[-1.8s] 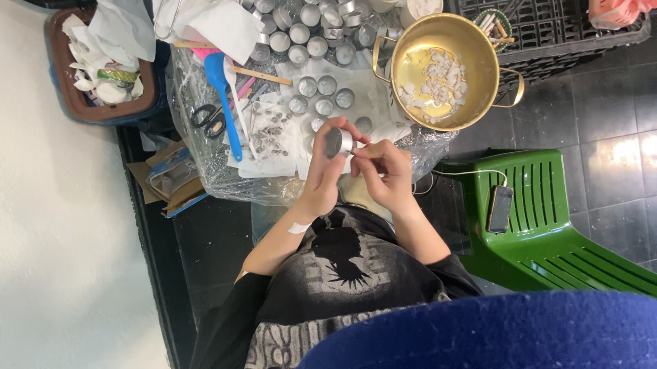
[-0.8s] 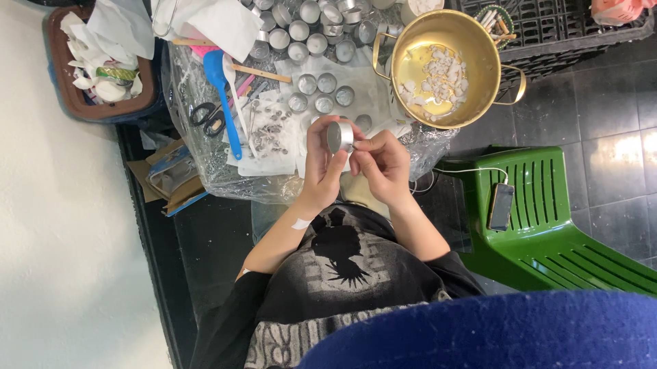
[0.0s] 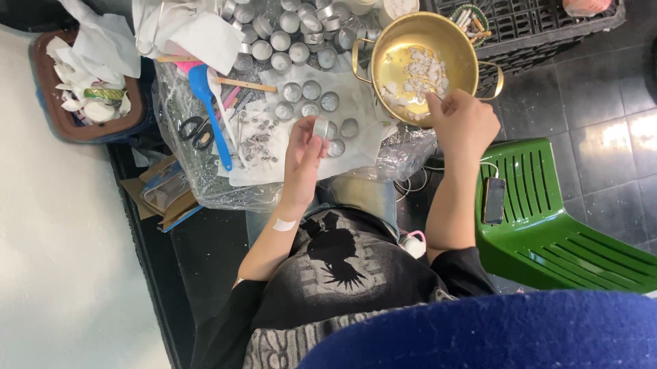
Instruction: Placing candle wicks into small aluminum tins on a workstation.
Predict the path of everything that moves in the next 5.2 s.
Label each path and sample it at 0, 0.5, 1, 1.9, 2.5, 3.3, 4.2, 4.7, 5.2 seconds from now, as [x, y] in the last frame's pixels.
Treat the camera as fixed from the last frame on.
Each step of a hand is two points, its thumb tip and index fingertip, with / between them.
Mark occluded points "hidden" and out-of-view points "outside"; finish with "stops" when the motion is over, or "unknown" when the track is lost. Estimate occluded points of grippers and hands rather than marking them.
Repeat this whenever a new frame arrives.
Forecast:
small aluminum tin: [323, 130] [322, 139] [331, 148] [333, 148] [331, 144] [335, 150] [334, 149] [335, 144] [334, 138]
thin metal pick: hidden hidden [345, 137] [350, 141] [340, 154] [350, 147] [349, 139] [351, 141] [347, 137]
left hand: [321, 138]/[319, 120] [318, 140]/[325, 123] [332, 163]/[331, 118] [336, 163]/[333, 119] [334, 160]/[332, 121] [338, 166]/[335, 124] [339, 167]/[331, 120] [341, 161]/[336, 121] [336, 148]/[332, 122]
right hand: [432, 95]/[449, 108] [416, 105]/[413, 92] [355, 140]/[353, 135] [358, 145]/[356, 138] [350, 154]/[348, 150] [359, 149]/[356, 143] [361, 141]/[356, 137] stops

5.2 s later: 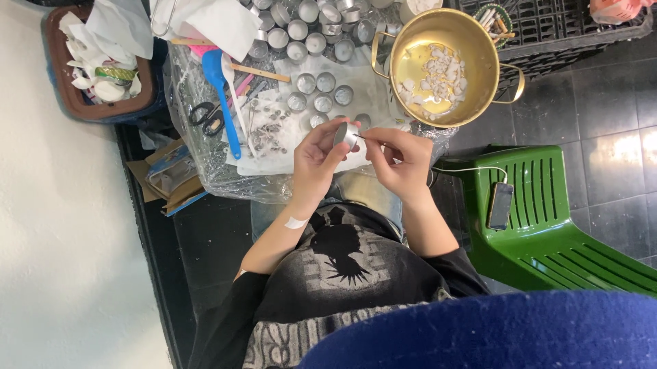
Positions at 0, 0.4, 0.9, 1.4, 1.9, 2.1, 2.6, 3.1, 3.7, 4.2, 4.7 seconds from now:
small aluminum tin: [346, 136] [342, 131] [344, 134] [341, 130] [337, 128] [340, 130] [332, 126] [335, 129] [338, 136] [343, 139] [345, 149]
thin metal pick: [359, 135] [353, 142] [360, 134] [353, 143] [360, 142] [377, 134] [470, 88] hidden hidden [359, 145] [359, 151]
left hand: [347, 146]/[344, 120] [342, 139]/[339, 118] [350, 148]/[338, 123] [345, 142]/[337, 123] [340, 138]/[333, 120] [338, 136]/[335, 123] [309, 120]/[340, 125] [314, 125]/[346, 130] [334, 144]/[334, 122] [350, 158]/[339, 126] [338, 164]/[345, 125]
right hand: [370, 137]/[367, 133] [363, 144]/[360, 139] [371, 137]/[367, 131] [363, 145]/[359, 140] [370, 147]/[368, 142] [385, 139]/[385, 137] [461, 88]/[474, 88] [458, 78]/[456, 77] [438, 96]/[431, 76] [363, 150]/[365, 143] [365, 153]/[369, 146]

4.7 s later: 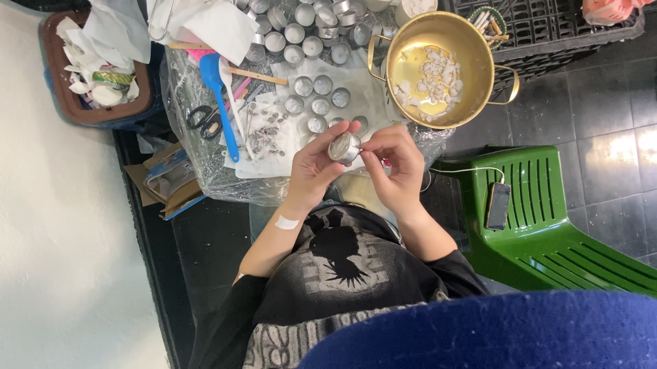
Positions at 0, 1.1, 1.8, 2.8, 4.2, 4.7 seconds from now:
thin metal pick: [358, 151] [354, 159] [348, 161] [361, 157] [361, 162] [359, 163]
left hand: [337, 163]/[344, 124] [343, 178]/[341, 132] [341, 168]/[340, 130] [351, 174]/[349, 136] stops
right hand: [364, 152]/[368, 145] [363, 160]/[362, 156] [358, 161]/[355, 157] [369, 160]/[367, 156] [370, 164]/[367, 158] [369, 167]/[367, 162]

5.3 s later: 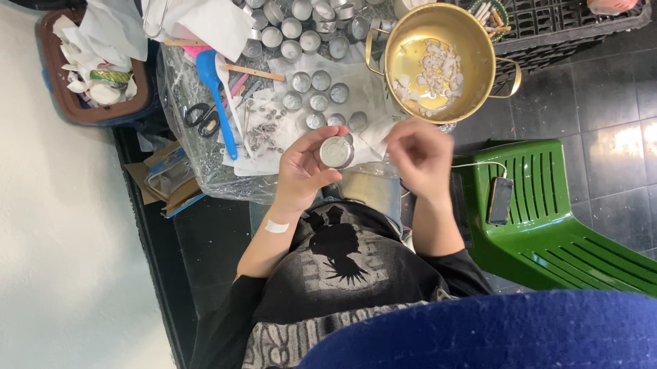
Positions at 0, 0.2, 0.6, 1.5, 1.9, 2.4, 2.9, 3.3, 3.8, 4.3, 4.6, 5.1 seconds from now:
small aluminum tin: [336, 152] [334, 151] [332, 146] [312, 101] [366, 100] [361, 104] stops
small aluminum tin: [357, 121] [357, 121] [357, 121] [357, 121] [359, 120] [361, 120] [347, 137] [340, 151] [336, 159] [343, 161] [348, 158] [361, 136]
thin metal pick: hidden hidden hidden hidden hidden hidden hidden hidden [365, 149] [457, 68] [457, 66] hidden
left hand: [340, 174]/[334, 129] [342, 175]/[334, 128] [343, 166]/[333, 122] [323, 112]/[303, 91] [368, 117]/[364, 88] [363, 138]/[359, 127] [337, 151]/[335, 146] [328, 152]/[331, 154] [319, 149]/[328, 154] [326, 158]/[329, 158] [335, 157]/[338, 161] [369, 151]/[359, 144]
right hand: [390, 144]/[390, 144] [451, 86]/[450, 91] [450, 68]/[453, 68] [450, 77]/[451, 75] [458, 86]/[452, 68] [444, 89]/[446, 89] [437, 88]/[434, 90] [406, 119]/[404, 112] [369, 152]/[365, 141] [450, 73]/[452, 73] [453, 75]/[453, 62] [437, 96]/[434, 89]

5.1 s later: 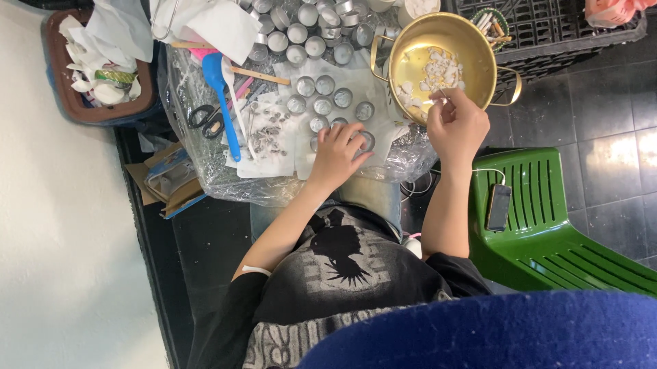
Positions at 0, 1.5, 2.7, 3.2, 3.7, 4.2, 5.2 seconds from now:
small aluminum tin: [363, 141] hidden [355, 131] stops
small aluminum tin: [343, 97] [346, 136] [341, 152] stops
left hand: [371, 156]/[361, 149] [333, 141]/[336, 139] [334, 160]/[334, 169] [334, 160]/[331, 170] [334, 159]/[341, 161] [340, 160]/[340, 166] [323, 151]/[337, 142]
right hand: [439, 103]/[436, 97] [363, 137]/[362, 129] [353, 150]/[352, 146] [351, 152]/[351, 149] [353, 150]/[354, 147] [352, 154]/[352, 149] [451, 95]/[456, 95]

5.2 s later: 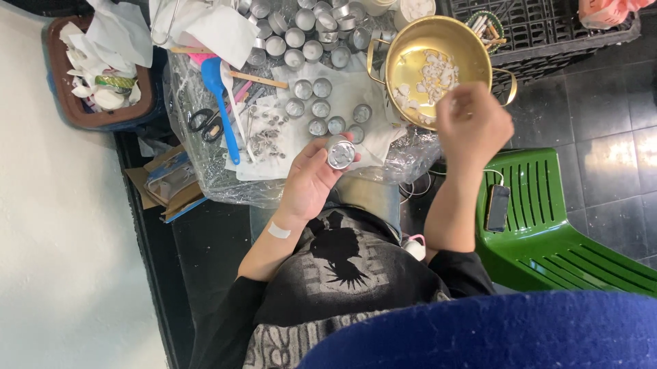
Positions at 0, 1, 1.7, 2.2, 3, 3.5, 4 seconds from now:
thin metal pick: hidden [365, 155] [351, 153] [354, 160] [353, 155] [353, 156] [346, 167]
left hand: [322, 153]/[336, 145] [348, 171]/[348, 162] [346, 166]/[346, 158] stops
right hand: [449, 97]/[453, 97] [374, 156]/[372, 150] [360, 156]/[358, 151] [361, 162]/[363, 158] [361, 157]/[360, 154] [361, 160]/[360, 156] [352, 170]/[351, 170]

